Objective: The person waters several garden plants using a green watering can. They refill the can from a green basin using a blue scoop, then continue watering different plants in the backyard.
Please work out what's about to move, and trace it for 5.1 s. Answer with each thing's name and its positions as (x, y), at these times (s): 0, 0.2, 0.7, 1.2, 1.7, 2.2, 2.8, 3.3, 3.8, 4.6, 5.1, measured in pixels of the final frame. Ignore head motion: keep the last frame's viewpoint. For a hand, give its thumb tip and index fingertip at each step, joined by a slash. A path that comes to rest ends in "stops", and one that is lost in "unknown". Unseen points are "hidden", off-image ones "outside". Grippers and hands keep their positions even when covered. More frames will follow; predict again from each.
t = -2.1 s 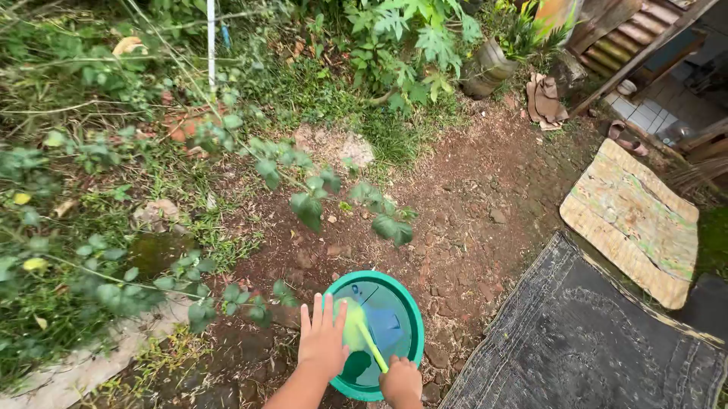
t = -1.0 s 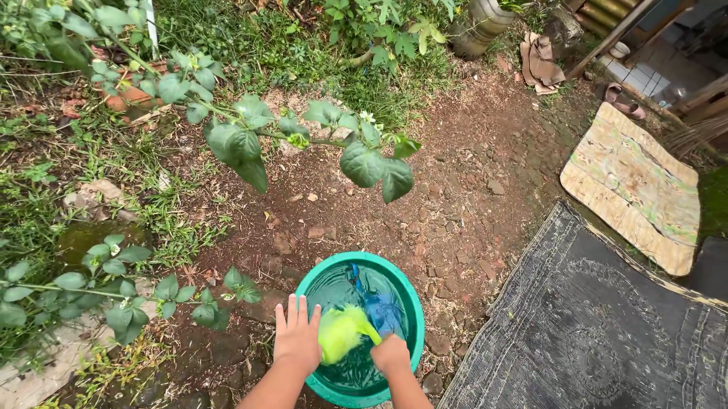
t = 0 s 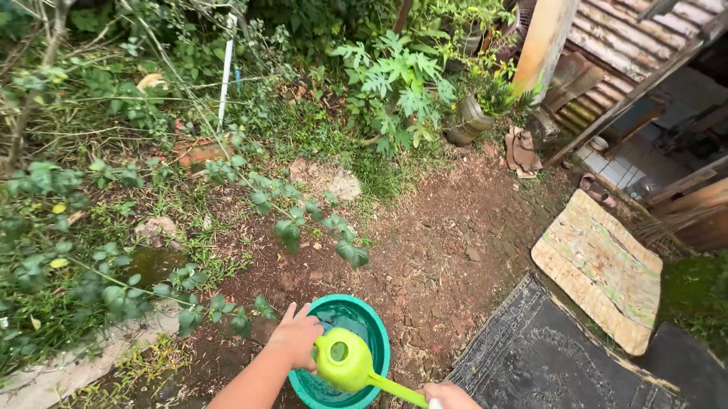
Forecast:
lime green watering can: (345, 361) (330, 355) (244, 288) (122, 221) (84, 167) (87, 158) (9, 142) (69, 104) (104, 133) (73, 128) outside
left hand: (315, 375)/(318, 334) (298, 385)/(283, 364) (240, 318)/(211, 314) (154, 248)/(158, 240) (123, 194)/(118, 156) (44, 181)/(27, 176) outside/(15, 144) (11, 203)/(29, 208) (34, 185)/(50, 188) (9, 137)/(50, 159) outside
right hand: (426, 391)/(431, 399) (422, 349)/(421, 356) (328, 234)/(345, 221) (109, 239)/(142, 251) (109, 157)/(138, 170) (93, 119)/(122, 143) (9, 138)/(34, 139) (78, 92)/(97, 93) (110, 130)/(127, 123) (75, 127)/(97, 116) outside

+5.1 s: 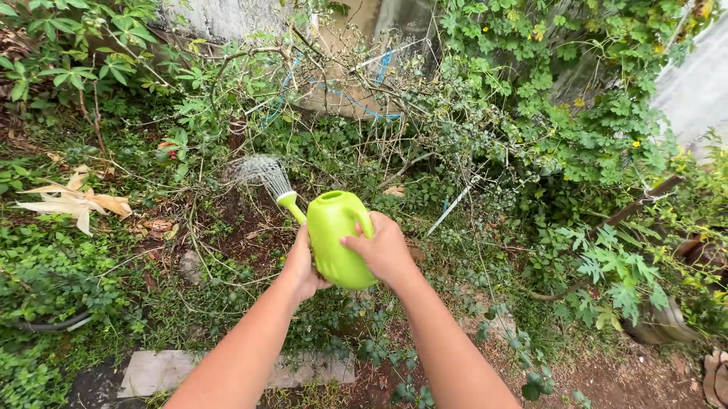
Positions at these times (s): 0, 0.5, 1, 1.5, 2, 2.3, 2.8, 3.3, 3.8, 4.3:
lime green watering can: (341, 240) (345, 222) (338, 173) (403, 229) (492, 296) (559, 342) outside outside outside outside
left hand: (311, 215)/(324, 234) (312, 218)/(317, 227) (282, 257)/(285, 264) (330, 280)/(328, 282) (428, 306)/(421, 303) (497, 336)/(488, 337) (651, 387)/(632, 406) outside outside outside
right hand: (346, 240)/(356, 234) (352, 221)/(362, 215) (347, 170)/(358, 164) (409, 229)/(423, 223) (499, 299)/(516, 298) (569, 351)/(597, 359) outside outside outside outside

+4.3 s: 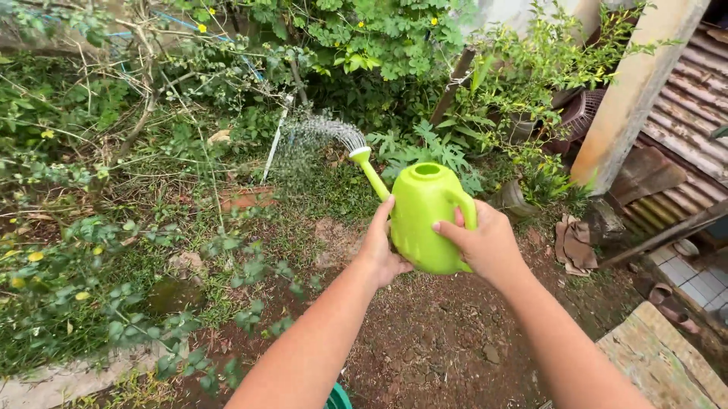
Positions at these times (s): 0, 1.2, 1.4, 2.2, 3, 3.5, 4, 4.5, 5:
lime green watering can: (430, 218) (590, 164) (590, 170) (580, 234) (572, 188) (543, 167) (583, 187) (566, 162) (518, 149)
left hand: (395, 193)/(404, 216) (452, 164)/(446, 171) (463, 151)/(458, 157) (456, 139)/(451, 146) (546, 168)/(546, 186) (514, 141)/(508, 155) (536, 173)/(529, 178) (532, 141)/(509, 150) (497, 123)/(470, 136)
right hand: (441, 224)/(454, 223) (602, 161)/(629, 158) (602, 169)/(615, 167) (593, 241)/(599, 240) (579, 192)/(597, 197) (553, 166)/(572, 170) (597, 183)/(592, 191) (594, 148)/(589, 161) (535, 139)/(532, 149)

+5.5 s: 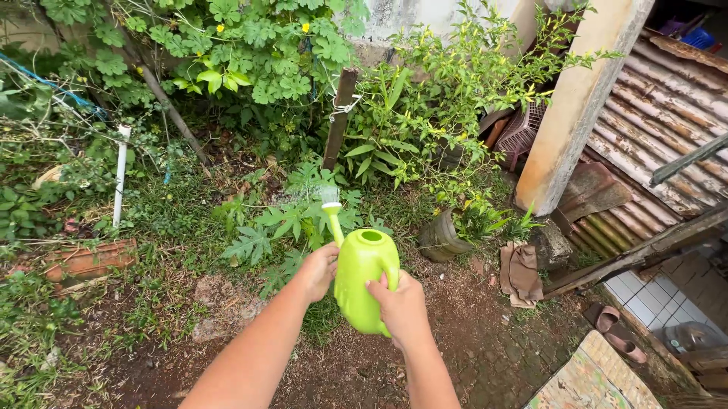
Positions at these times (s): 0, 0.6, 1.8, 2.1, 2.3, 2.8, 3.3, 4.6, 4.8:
lime green watering can: (366, 281) (316, 245) (139, 89) (123, 82) (116, 83) (107, 56) (224, 47) (338, 95) (345, 77)
left hand: (340, 249)/(347, 244) (287, 223)/(320, 240) (139, 164)/(157, 175) (123, 169)/(135, 181) (120, 166)/(133, 175) (113, 171)/(127, 180) (153, 169)/(164, 176) (210, 162)/(220, 167) (208, 161)/(217, 167)
right hand: (369, 285)/(385, 290) (309, 252)/(322, 255) (146, 92)/(157, 86) (129, 79)/(135, 71) (112, 82)/(120, 70) (106, 54)/(116, 45) (222, 43)/(232, 37) (341, 91)/(355, 85) (349, 75)/(364, 68)

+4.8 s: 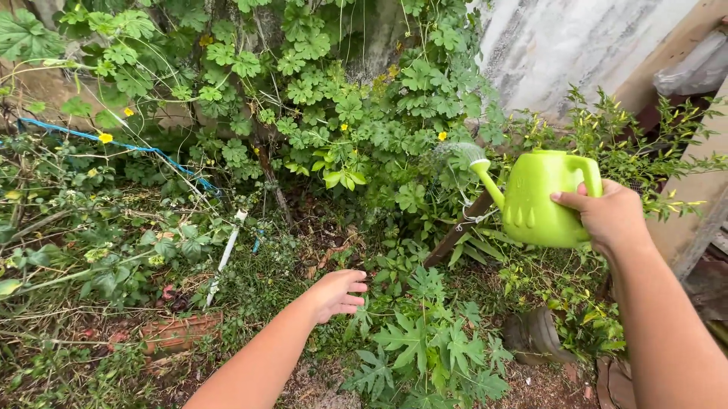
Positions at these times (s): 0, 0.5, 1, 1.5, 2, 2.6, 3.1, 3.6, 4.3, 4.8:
lime green watering can: (547, 199) (543, 187) (510, 120) (425, 147) (342, 108) (258, 104) (281, 151) (295, 187) (297, 180) (365, 251)
left hand: (363, 275)/(362, 273) (347, 274)/(345, 273) (324, 280)/(320, 279) (289, 284)/(290, 286) (248, 298)/(255, 297) (207, 306)/(218, 305) (239, 291)/(248, 292) (265, 283)/(273, 283) (255, 295)/(262, 296) (326, 284)/(323, 286)
right hand: (554, 197)/(581, 194) (546, 181)/(569, 177) (510, 114)/(531, 109) (419, 137)/(440, 134) (341, 101)/(355, 97) (256, 99)/(269, 91) (282, 148)/(294, 140) (295, 185)/(305, 177) (301, 178)/(313, 173) (379, 255)/(384, 249)

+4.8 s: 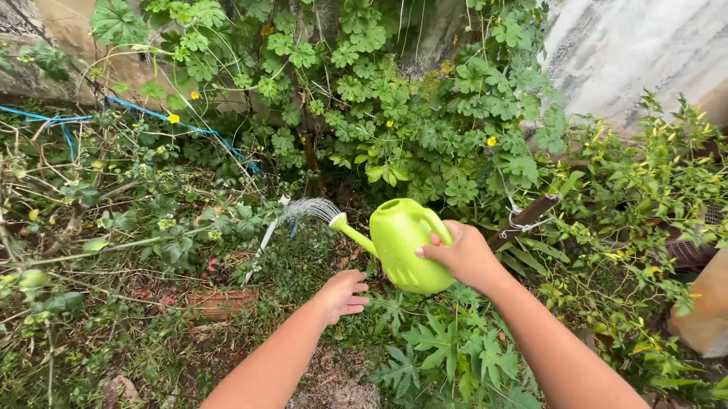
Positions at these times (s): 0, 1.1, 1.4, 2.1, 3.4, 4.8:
lime green watering can: (409, 247) outside outside (695, 389) (670, 223) (660, 192)
left hand: (363, 274)/(357, 275) outside/(526, 408) outside (643, 356)/(626, 365) (634, 243)/(614, 247) (619, 242)/(600, 245)
right hand: (423, 253)/(429, 248) outside outside outside (684, 221)/(688, 222) (669, 185)/(678, 186)

